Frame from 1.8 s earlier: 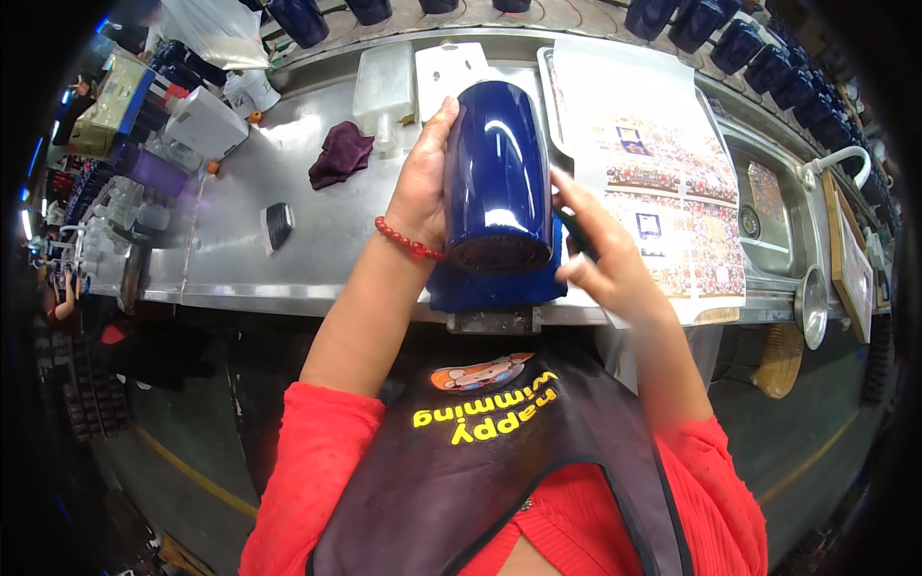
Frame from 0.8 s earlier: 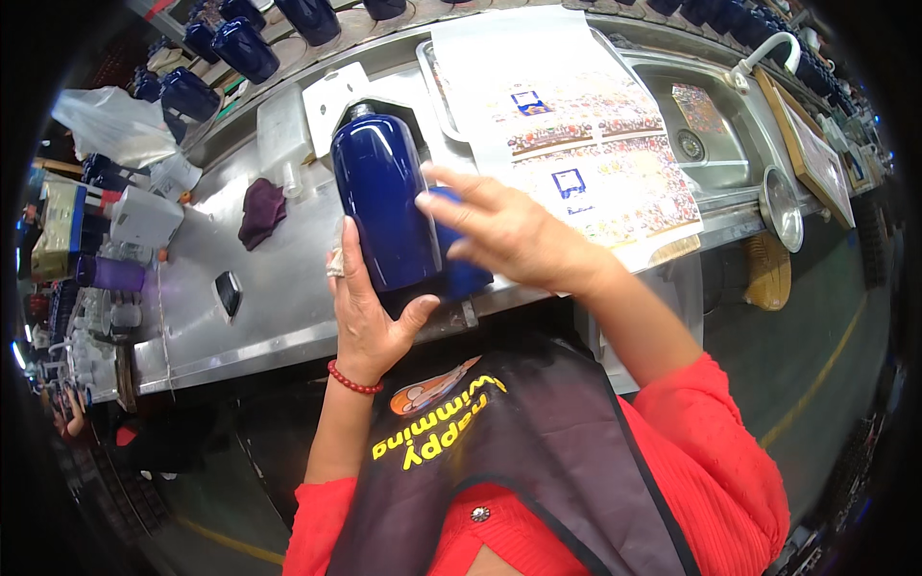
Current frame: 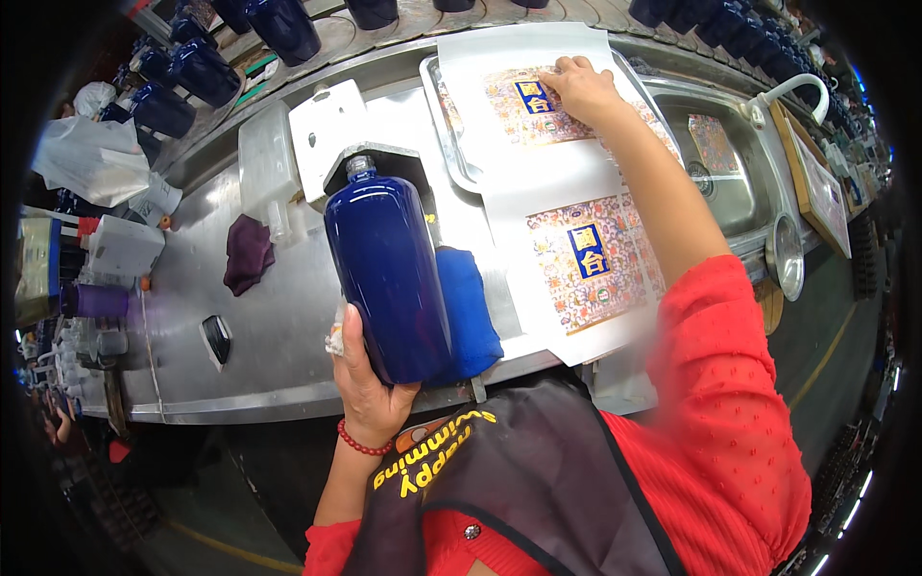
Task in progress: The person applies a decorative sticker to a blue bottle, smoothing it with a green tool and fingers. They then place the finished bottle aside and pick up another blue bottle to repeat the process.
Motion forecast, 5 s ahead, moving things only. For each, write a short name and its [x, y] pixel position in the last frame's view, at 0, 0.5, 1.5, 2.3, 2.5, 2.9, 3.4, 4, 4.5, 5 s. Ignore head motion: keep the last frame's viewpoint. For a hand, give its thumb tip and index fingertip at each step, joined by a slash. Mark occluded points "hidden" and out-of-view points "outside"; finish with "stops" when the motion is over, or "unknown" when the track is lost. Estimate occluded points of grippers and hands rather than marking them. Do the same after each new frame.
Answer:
floral sticker with gold characters: [536, 104] [586, 73] [692, 137] [669, 110] [583, 147] [420, 435] [414, 339] [392, 374] [396, 276] [389, 277]
left hand: [426, 373]/[341, 305] [428, 382]/[342, 314] [404, 378]/[314, 315] [433, 358]/[351, 293] [435, 372]/[347, 294] [354, 456]/[403, 307] [373, 323]/[367, 295] [302, 319]/[295, 322] [331, 216]/[332, 226] [320, 245]/[299, 205]
right hand: [561, 87]/[542, 77] [618, 76]/[619, 66] [714, 144]/[716, 153] [697, 90]/[719, 94] [639, 114]/[677, 116] [477, 355]/[536, 334] [424, 261]/[455, 239] [429, 273]/[473, 263] [412, 192]/[444, 183] [438, 195]/[435, 161]

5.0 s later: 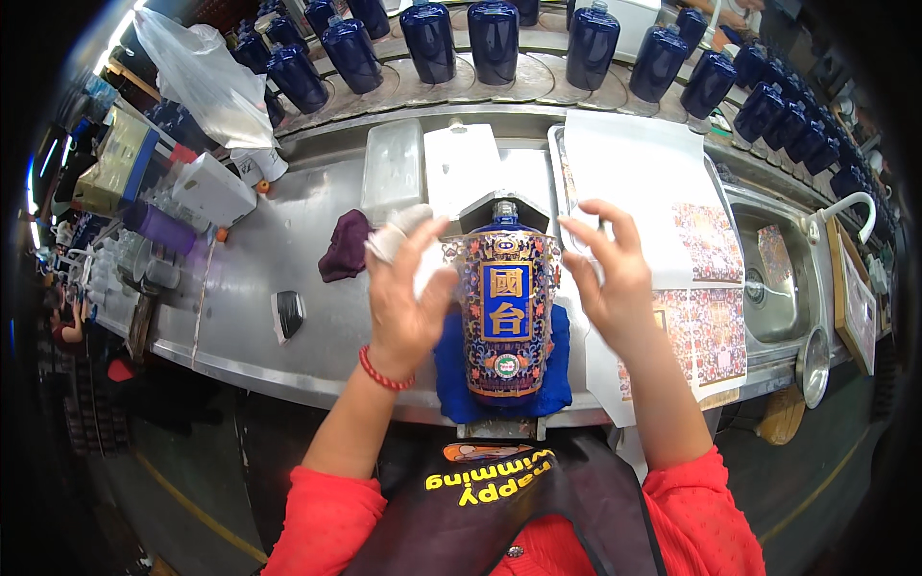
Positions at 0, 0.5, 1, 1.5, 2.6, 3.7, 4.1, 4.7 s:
left hand: [457, 264]/[440, 222] [497, 336]/[470, 250] [496, 331]/[468, 242] [499, 330]/[468, 235] [489, 326]/[450, 238] [494, 327]/[470, 245] [506, 318]/[478, 235] [516, 338]/[486, 239]
right hand: [561, 254]/[566, 225] [532, 321]/[540, 254] [531, 315]/[545, 241] [529, 317]/[539, 239] [535, 323]/[545, 238] [543, 332]/[564, 238] [535, 319]/[548, 234] [525, 328]/[541, 238]

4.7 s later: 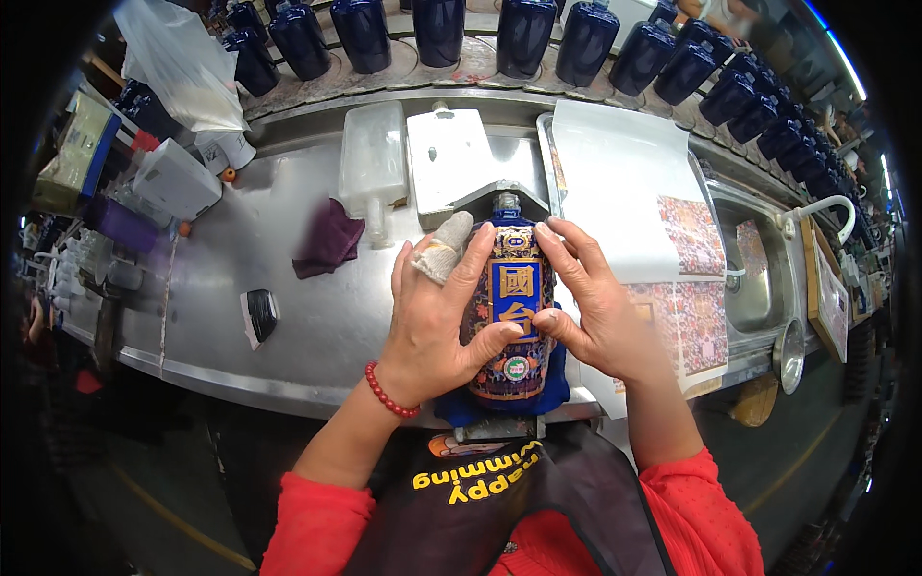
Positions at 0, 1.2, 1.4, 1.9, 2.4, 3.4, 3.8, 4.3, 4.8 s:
left hand: [522, 338]/[488, 233] [506, 367]/[480, 242] [506, 373]/[480, 244] [505, 378]/[478, 245] [511, 365]/[473, 237] [505, 383]/[490, 256] [504, 387]/[486, 257] [499, 393]/[485, 261] [507, 360]/[465, 235]
right hand: [530, 327]/[543, 233] [528, 370]/[542, 249] unknown

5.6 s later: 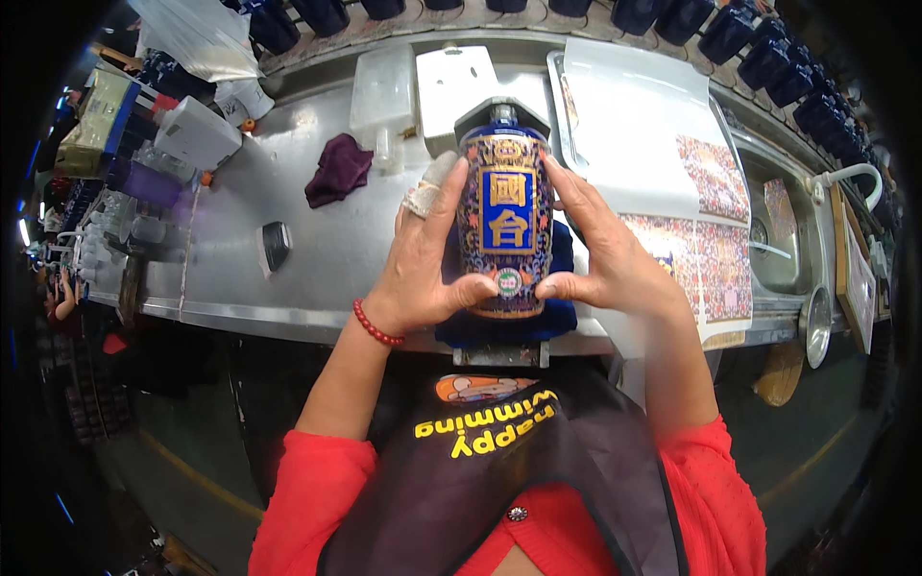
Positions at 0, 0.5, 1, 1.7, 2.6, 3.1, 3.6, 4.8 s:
green scraper: hidden hidden [521, 157] [571, 250] [571, 255] [574, 256] [581, 255] [586, 247]
left hand: [498, 294]/[457, 163] [498, 307]/[459, 162] [503, 333]/[437, 203] [539, 341]/[470, 223] [536, 252]/[472, 143] [507, 239]/[461, 147] [508, 236]/[467, 145] [507, 360]/[474, 255]
right hand: [534, 306]/[548, 158] [532, 309]/[548, 160] [520, 181]/[511, 156] [557, 233]/[567, 231] [560, 238]/[570, 233] [561, 237]/[572, 234] [567, 237]/[577, 233] [571, 225]/[574, 223]

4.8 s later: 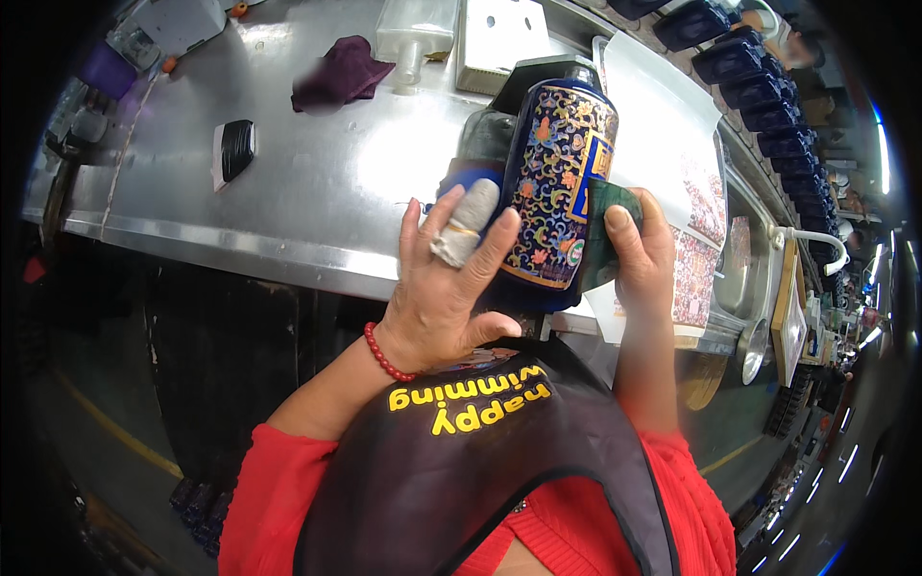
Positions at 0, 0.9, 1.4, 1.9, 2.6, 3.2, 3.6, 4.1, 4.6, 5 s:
dark blue bottle: [556, 190] [556, 191] [549, 188] [546, 176] [540, 176] [558, 181] [556, 183] stops
floral sticker with gold characters: [560, 186] [560, 185] [553, 181] [550, 178] [536, 175] [552, 183] [552, 184] [553, 185] [551, 184] [548, 178]
green scraper: [611, 230] [606, 228] [605, 228] [617, 282] [573, 290] hidden hidden hidden [604, 212] hidden
left hand: [521, 331]/[505, 208] [511, 329]/[515, 252] [483, 317]/[476, 249] [515, 273]/[526, 169] [509, 273]/[494, 173] [539, 307]/[526, 174] [551, 225]/[540, 126] [557, 234]/[553, 117] [558, 282]/[564, 155] [562, 364]/[577, 264]
right hand: [609, 206]/[599, 203] [610, 204]/[598, 202] [603, 209]/[602, 200] [597, 290]/[613, 259] [560, 310]/[552, 273] [569, 227]/[599, 165] [568, 204]/[598, 137] [557, 232]/[594, 146] [551, 262]/[584, 180] [568, 256]/[602, 185]

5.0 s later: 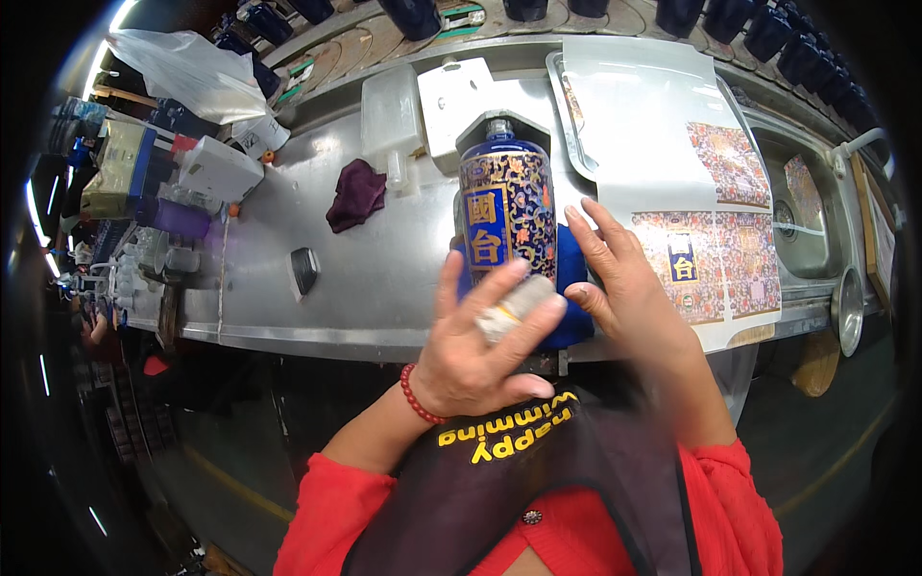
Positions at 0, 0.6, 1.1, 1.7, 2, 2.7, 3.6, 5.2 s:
green scraper: hidden hidden hidden [568, 254] hidden hidden hidden [636, 230]
left hand: [554, 396]/[552, 300] [521, 316]/[472, 201] [537, 289]/[492, 177] [531, 352]/[475, 239] [558, 369]/[525, 262] [563, 323]/[496, 180] [548, 314]/[473, 168] [512, 318]/[462, 252]
right hand: [566, 291]/[568, 214] [537, 255]/[533, 178] [542, 232]/[546, 159] [551, 272]/[555, 197] [547, 274]/[554, 201] [551, 274]/[552, 201] [551, 270]/[552, 198] [604, 232]/[616, 190]

